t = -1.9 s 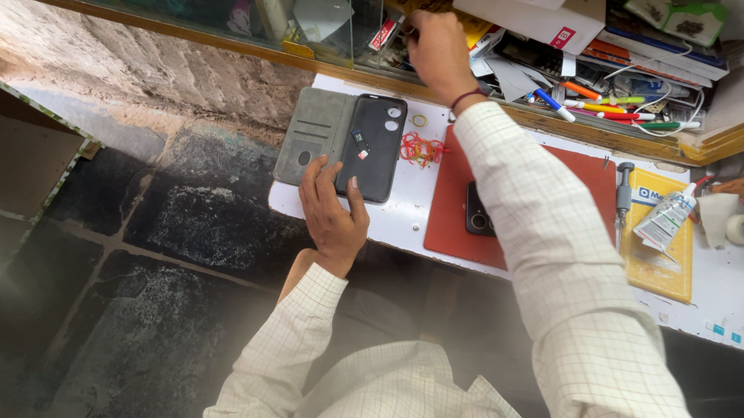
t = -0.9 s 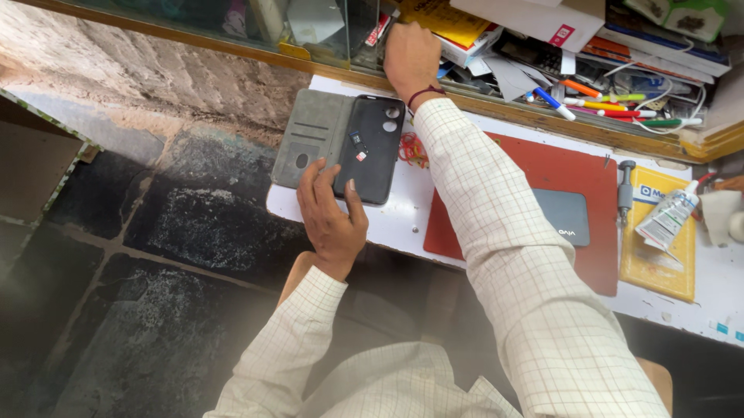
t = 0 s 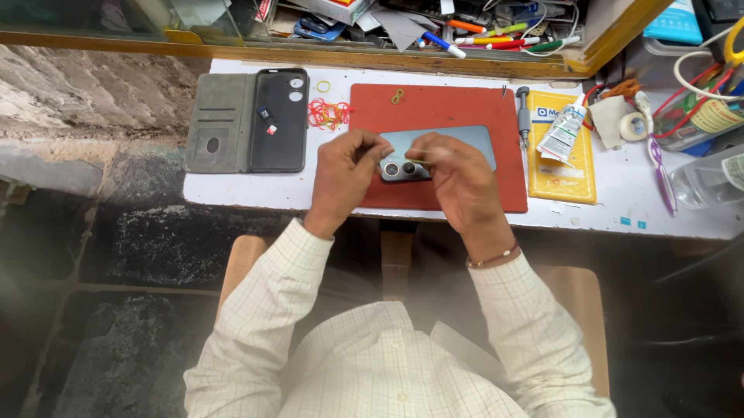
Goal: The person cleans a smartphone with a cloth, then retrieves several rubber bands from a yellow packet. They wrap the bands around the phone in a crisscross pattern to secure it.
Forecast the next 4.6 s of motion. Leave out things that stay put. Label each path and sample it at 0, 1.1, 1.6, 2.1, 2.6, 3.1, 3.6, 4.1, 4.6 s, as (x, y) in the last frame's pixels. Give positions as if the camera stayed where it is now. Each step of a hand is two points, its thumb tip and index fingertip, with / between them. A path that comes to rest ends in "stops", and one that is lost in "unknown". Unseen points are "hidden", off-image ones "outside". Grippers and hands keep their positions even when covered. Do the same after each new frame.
smartphone: (439, 146) (454, 116) (427, 110) (396, 122) (380, 140) (427, 152) (405, 151) (382, 162) (382, 162)
yellow-green rubber band: (416, 160) (501, 82) (462, 57) (424, 108) (433, 118) (513, 40) (475, 94) (453, 125) (453, 125)
left hand: (390, 149)/(387, 151) (437, 135)/(447, 100) (427, 108)/(425, 85) (399, 105)/(396, 81) (378, 99)/(370, 76) (446, 109)/(442, 84) (411, 97)/(389, 99) (280, 120)/(275, 116) (253, 122)/(251, 106)
right hand: (436, 153)/(426, 162) (460, 124)/(474, 105) (465, 110)/(477, 55) (447, 122)/(474, 103) (478, 154)/(498, 149) (526, 37)/(524, 53) (456, 130)/(467, 131) (361, 137)/(358, 121) (257, 143)/(262, 135)

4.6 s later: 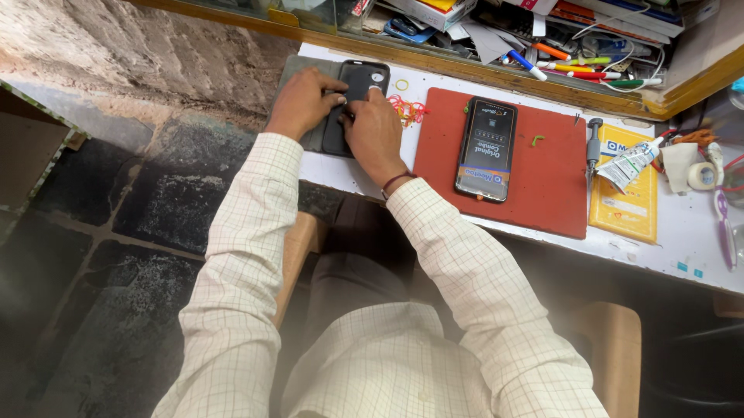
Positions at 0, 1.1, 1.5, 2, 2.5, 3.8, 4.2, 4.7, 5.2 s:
SIM card tray: hidden hidden hidden (410, 131) (423, 135) (434, 137) (435, 138) (436, 146) (436, 136)
red and white SIM card: hidden hidden (413, 114) (429, 124) (433, 126) (439, 126) (440, 130) (443, 138) (472, 141)
left hand: (341, 99)/(342, 84) (343, 114)/(335, 109) (369, 105)/(364, 107) (405, 125)/(400, 131) (417, 131)/(413, 137) (431, 140)/(428, 144) (428, 140)/(426, 145) (429, 142)/(426, 148) (426, 130)/(420, 136)
right hand: (342, 120)/(348, 114) (359, 108)/(367, 104) (423, 115)/(420, 109) (438, 128)/(438, 117) (447, 129)/(446, 123) (448, 126)/(451, 118) (450, 131)/(448, 122) (447, 136)/(443, 124) (495, 128)/(493, 123)

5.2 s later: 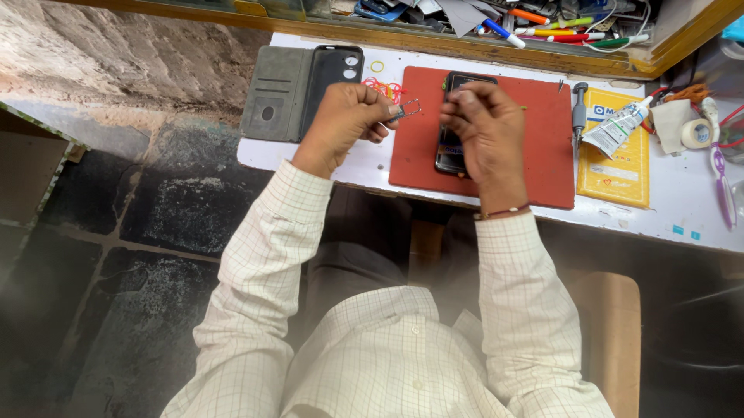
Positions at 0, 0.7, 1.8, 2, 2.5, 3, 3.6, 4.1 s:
smartphone: (458, 125) (458, 125) (458, 125) (458, 125) (458, 125) (458, 125) (475, 113) (515, 110)
SIM card tray: (403, 110) (402, 102) (419, 104) (422, 105) (427, 109) (420, 106) (406, 111) (425, 100)
red and white SIM card: (442, 111) (485, 110) (436, 101) (434, 100) (434, 100) (425, 100) (413, 106) (432, 96)
left hand: (393, 105)/(388, 112) (392, 97)/(390, 103) (408, 103)/(403, 109) (413, 108)/(410, 110) (420, 110)/(416, 115) (411, 107)/(409, 112) (395, 109)/(394, 116) (413, 98)/(410, 106)
right hand: (462, 95)/(461, 90) (491, 109)/(491, 100) (444, 104)/(443, 102) (443, 102)/(445, 102) (444, 102)/(449, 101) (456, 104)/(465, 101) (471, 143)/(511, 112) (547, 136)/(509, 113)

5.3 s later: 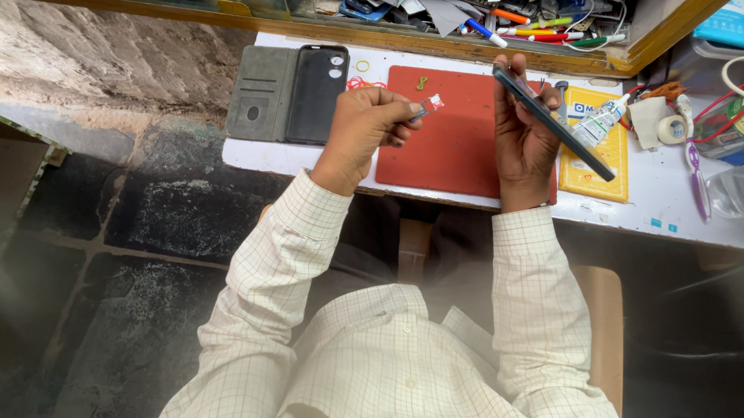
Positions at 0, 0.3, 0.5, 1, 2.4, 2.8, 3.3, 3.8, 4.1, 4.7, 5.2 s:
smartphone: (553, 122) (528, 125) (519, 128) (511, 130) (485, 133) (418, 93) (390, 104) (444, 137) (453, 143) (449, 176) (439, 168)
SIM card tray: (427, 108) (458, 111) (454, 110) (443, 111) hidden hidden hidden hidden hidden hidden hidden
red and white SIM card: (435, 102) (466, 106) (462, 105) (451, 106) hidden hidden hidden hidden hidden hidden hidden
yellow-green rubber band: hidden hidden hidden hidden hidden hidden (504, 107) (501, 104) (499, 101) (493, 95) (494, 104)
left hand: (415, 104)/(410, 111) (444, 106)/(439, 114) (442, 105)/(438, 114) (430, 104)/(426, 113) (444, 103)/(458, 101) (405, 74)/(411, 60) (369, 74)/(374, 66) (441, 103)/(447, 62) (459, 105)/(467, 95) (466, 133)/(474, 132) (462, 126)/(466, 115)
right hand: (526, 106)/(548, 103) (533, 116)/(531, 110) (534, 126)/(524, 113) (512, 126)/(513, 118) (489, 105)/(488, 111) (501, 106)/(504, 92) (508, 106)/(510, 93) (492, 98)/(490, 93) (486, 96)/(482, 91) (522, 61)/(513, 65) (470, 102)/(480, 95)

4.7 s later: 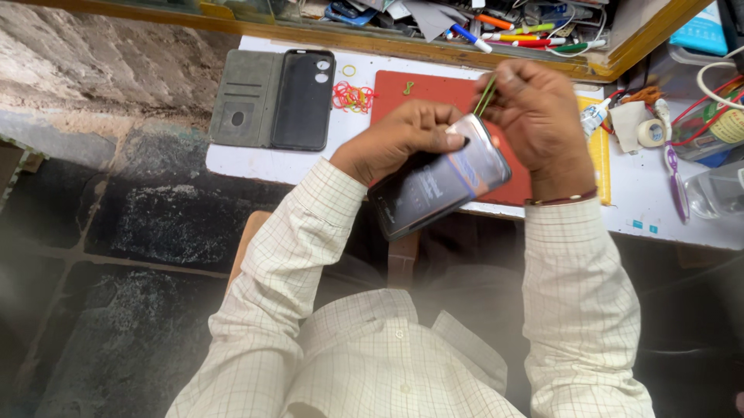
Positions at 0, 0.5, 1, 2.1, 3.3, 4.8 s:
smartphone: (442, 178) (432, 170) (408, 123) (419, 123) (437, 150) (447, 116)
yellow-green rubber band: (484, 99) (485, 108) (488, 119) (445, 103) (453, 101) (464, 77)
left hand: (458, 136)/(466, 135) (454, 129)/(458, 119) (386, 76)/(392, 60) (430, 102)/(428, 71) (427, 105)/(431, 79) (434, 77)/(443, 45)
right hand: (510, 67)/(502, 70) (462, 105)/(472, 99) (606, 182)/(588, 193) (477, 128)/(488, 123) (491, 136)/(508, 101) (490, 88)/(500, 65)

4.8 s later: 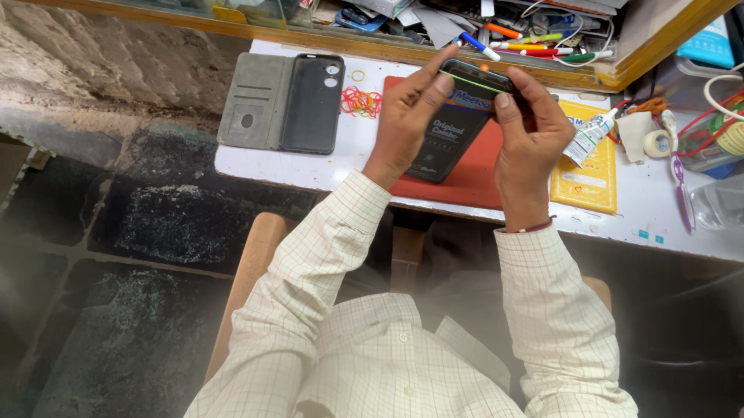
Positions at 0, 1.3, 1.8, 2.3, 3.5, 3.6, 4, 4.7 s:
smartphone: (456, 121) (387, 163) (405, 103) (470, 106) (425, 129) (415, 121) (447, 135) (468, 148)
yellow-green rubber band: (474, 82) (386, 105) (346, 75) (436, 154) (390, 179) (385, 180) (427, 191) hidden
yellow-green rubber band: hidden hidden (427, 163) (498, 104) (456, 115) (471, 120) (491, 145) (477, 142)
left hand: (444, 81)/(453, 50) (370, 141)/(378, 129) (367, 103)/(368, 88) (449, 116)/(436, 79) (426, 102)/(427, 69) (406, 90)/(406, 58) (422, 115)/(422, 78) (450, 157)/(481, 127)
right hand: (499, 93)/(510, 71) (398, 141)/(394, 130) (449, 155)/(448, 152) (494, 102)/(503, 98) (507, 163)/(516, 162) (531, 173)/(547, 177) (607, 193)/(631, 169) (480, 155)/(475, 131)

